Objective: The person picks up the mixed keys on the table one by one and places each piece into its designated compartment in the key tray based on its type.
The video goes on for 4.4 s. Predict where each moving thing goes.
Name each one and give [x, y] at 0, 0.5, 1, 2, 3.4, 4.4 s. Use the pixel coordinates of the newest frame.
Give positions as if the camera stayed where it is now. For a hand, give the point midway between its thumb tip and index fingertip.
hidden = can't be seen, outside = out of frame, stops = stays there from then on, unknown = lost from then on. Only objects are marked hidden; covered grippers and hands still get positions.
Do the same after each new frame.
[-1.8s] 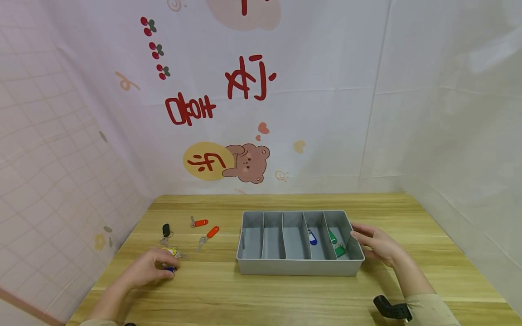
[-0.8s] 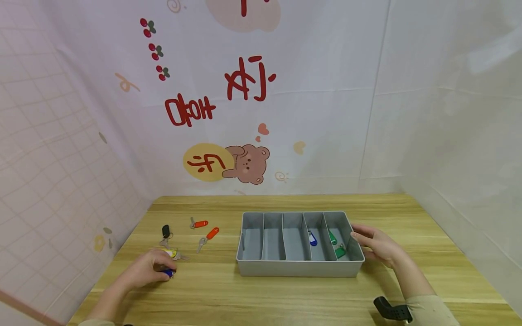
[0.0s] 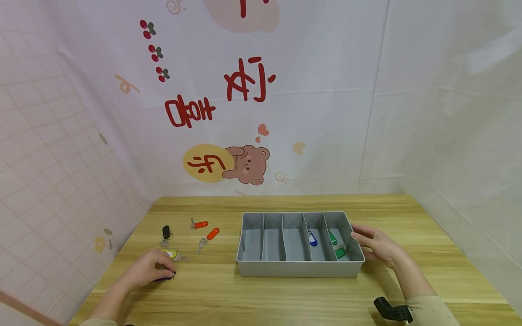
key with blue tag: [167, 278] [163, 279] [165, 277] [177, 265] [203, 249] [219, 240]
left hand: [174, 277] [173, 273] [171, 268] [174, 257] [200, 243] [217, 231]

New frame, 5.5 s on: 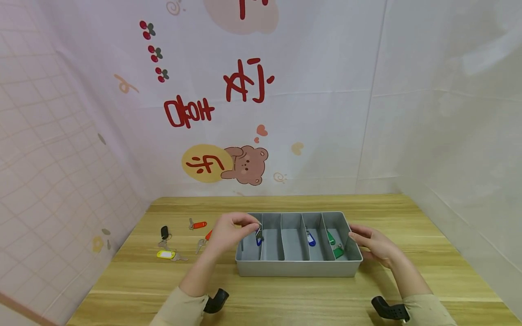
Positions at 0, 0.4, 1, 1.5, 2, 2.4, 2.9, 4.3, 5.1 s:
key with blue tag: [259, 236] [278, 238] [297, 238] [310, 239] [314, 242] stops
left hand: [259, 227] [279, 229] [299, 229] [313, 229] [320, 233] [322, 234] [320, 228] [306, 219] [281, 213]

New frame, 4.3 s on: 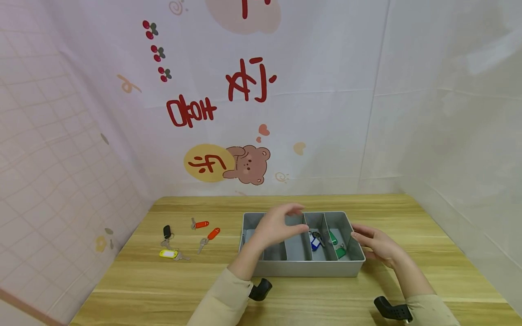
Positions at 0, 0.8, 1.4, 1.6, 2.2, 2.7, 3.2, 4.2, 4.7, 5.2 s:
left hand: [308, 219] [284, 213] [257, 211] [249, 210] [228, 211] [218, 215] [213, 220] [209, 235] [209, 238] [209, 240]

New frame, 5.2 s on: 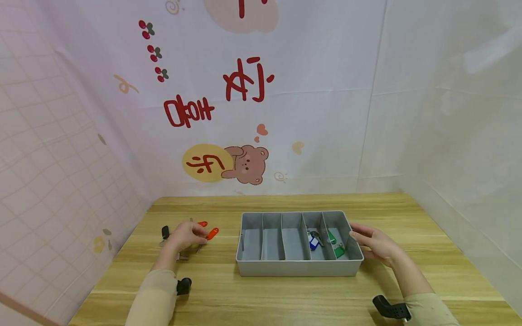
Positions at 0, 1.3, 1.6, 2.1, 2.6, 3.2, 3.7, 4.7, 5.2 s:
key with red tag: [210, 235] [209, 238] [209, 238] [209, 234] [210, 233] [216, 224] [228, 219] [252, 215] [266, 215]
left hand: [207, 240] [206, 240] [205, 239] [206, 234] [207, 227] [214, 219] [225, 212] [251, 206] [266, 205]

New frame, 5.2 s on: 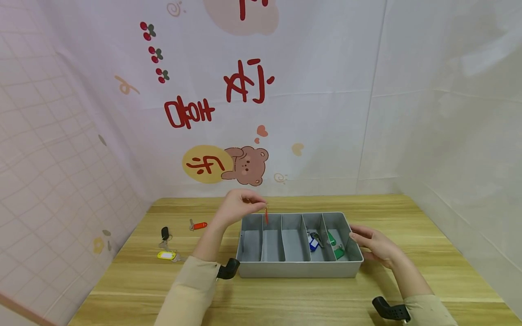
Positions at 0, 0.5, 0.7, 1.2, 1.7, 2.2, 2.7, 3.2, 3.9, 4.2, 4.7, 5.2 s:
key with red tag: [267, 216] [281, 218] [287, 219] [292, 220] [294, 224] [292, 229] [292, 237] stops
left hand: [266, 206] [282, 208] [288, 208] [294, 210] [295, 214] [293, 219] [292, 220] [292, 218] [293, 210] [287, 207] [277, 201] [264, 199]

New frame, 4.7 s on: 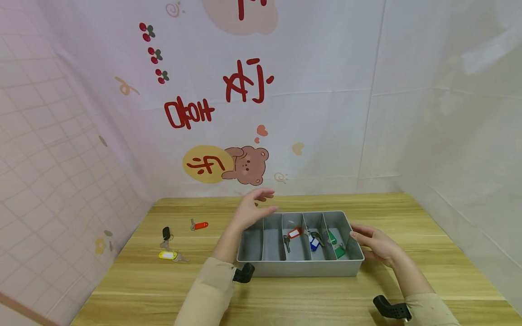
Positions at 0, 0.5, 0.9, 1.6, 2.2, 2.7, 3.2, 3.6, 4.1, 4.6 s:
left hand: [277, 201] [264, 199] [255, 198] [233, 202] [212, 206] [203, 210] [197, 216] [194, 221] [194, 224] [194, 227]

